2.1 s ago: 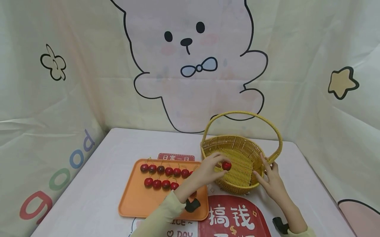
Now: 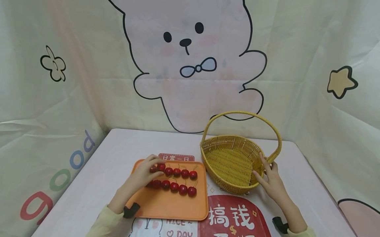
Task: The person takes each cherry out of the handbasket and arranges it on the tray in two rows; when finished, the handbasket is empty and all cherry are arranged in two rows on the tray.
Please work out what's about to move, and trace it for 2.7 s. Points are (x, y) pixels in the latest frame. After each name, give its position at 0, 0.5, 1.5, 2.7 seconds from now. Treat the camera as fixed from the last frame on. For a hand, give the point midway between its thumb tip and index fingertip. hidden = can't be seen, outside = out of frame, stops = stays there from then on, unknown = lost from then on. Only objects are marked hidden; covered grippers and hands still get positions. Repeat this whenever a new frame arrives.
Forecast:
red cherry: (161, 168) (150, 173) (139, 182) (140, 182)
left hand: (166, 169) (155, 175) (144, 184) (143, 182)

